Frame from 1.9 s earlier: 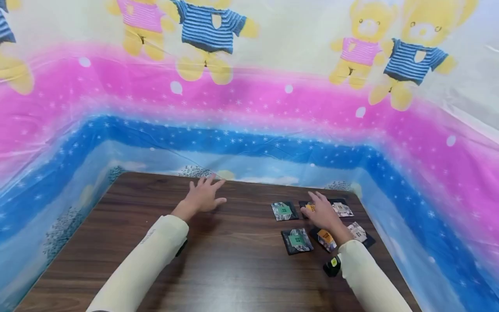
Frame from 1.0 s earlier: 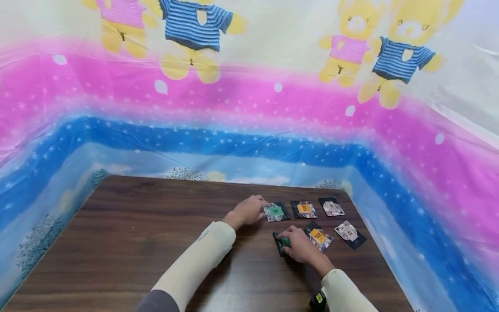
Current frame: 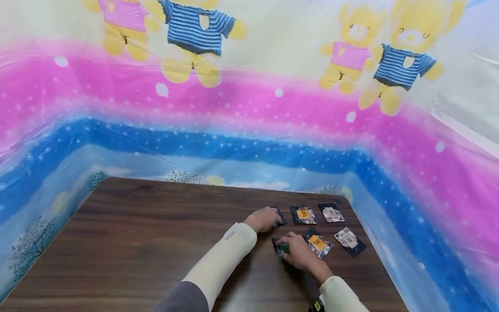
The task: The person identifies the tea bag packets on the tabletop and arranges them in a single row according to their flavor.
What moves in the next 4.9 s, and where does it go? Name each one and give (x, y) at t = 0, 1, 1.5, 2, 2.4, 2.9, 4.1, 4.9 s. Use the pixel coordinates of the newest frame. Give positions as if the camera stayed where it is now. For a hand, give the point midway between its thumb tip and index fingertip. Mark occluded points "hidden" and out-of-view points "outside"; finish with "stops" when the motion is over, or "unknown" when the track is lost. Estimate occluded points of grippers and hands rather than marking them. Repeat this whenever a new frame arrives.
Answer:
green tea bag packet: (276, 217) (225, 221) (193, 220) (164, 222) stops
green tea bag packet: (287, 249) (286, 249) (286, 249) (286, 249) (284, 248) (265, 239) (197, 228) (189, 228)
left hand: (271, 220) (225, 220) (195, 219) (168, 221) (166, 221) stops
right hand: (272, 246) (272, 246) (272, 246) (271, 246) (268, 244) (251, 235) (186, 222) (180, 219)

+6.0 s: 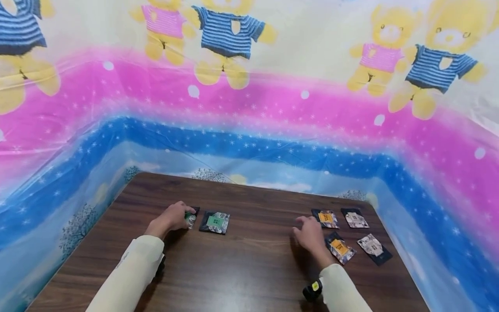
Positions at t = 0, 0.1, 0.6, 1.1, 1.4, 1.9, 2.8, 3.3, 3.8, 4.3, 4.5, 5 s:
orange tea bag packet: (339, 248) (339, 248) (337, 247) (338, 246) (333, 244) (313, 237) (272, 230) (257, 228) (250, 226) stops
right hand: (288, 220) (297, 222) (324, 237) (325, 238) (320, 238) (299, 233) (259, 227) (245, 225) (238, 224) (237, 222) (245, 217) (292, 209)

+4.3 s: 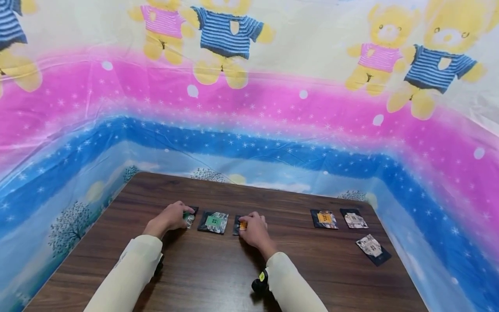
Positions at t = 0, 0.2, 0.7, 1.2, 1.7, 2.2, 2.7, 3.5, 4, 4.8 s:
orange tea bag packet: (324, 218) (324, 218) (324, 218) (324, 218) (323, 219) (318, 224) (306, 228) (284, 230) (278, 230) (277, 231)
right hand: (235, 222) (243, 216) (290, 209) (309, 214) (309, 216) (303, 220) (291, 224) (269, 227) (263, 227) (282, 219)

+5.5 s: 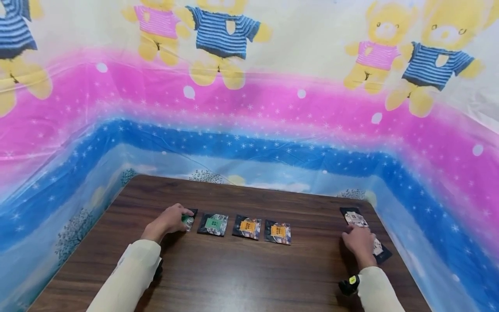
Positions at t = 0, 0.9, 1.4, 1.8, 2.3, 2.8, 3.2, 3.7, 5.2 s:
white tea bag packet: (376, 249) (373, 247) (362, 244) (348, 242) (332, 239) (317, 237) (310, 236) (308, 236) (305, 237)
right hand: (338, 227) (356, 236) (342, 236) (328, 236) (313, 234) (300, 233) (293, 231) (291, 230) (337, 216)

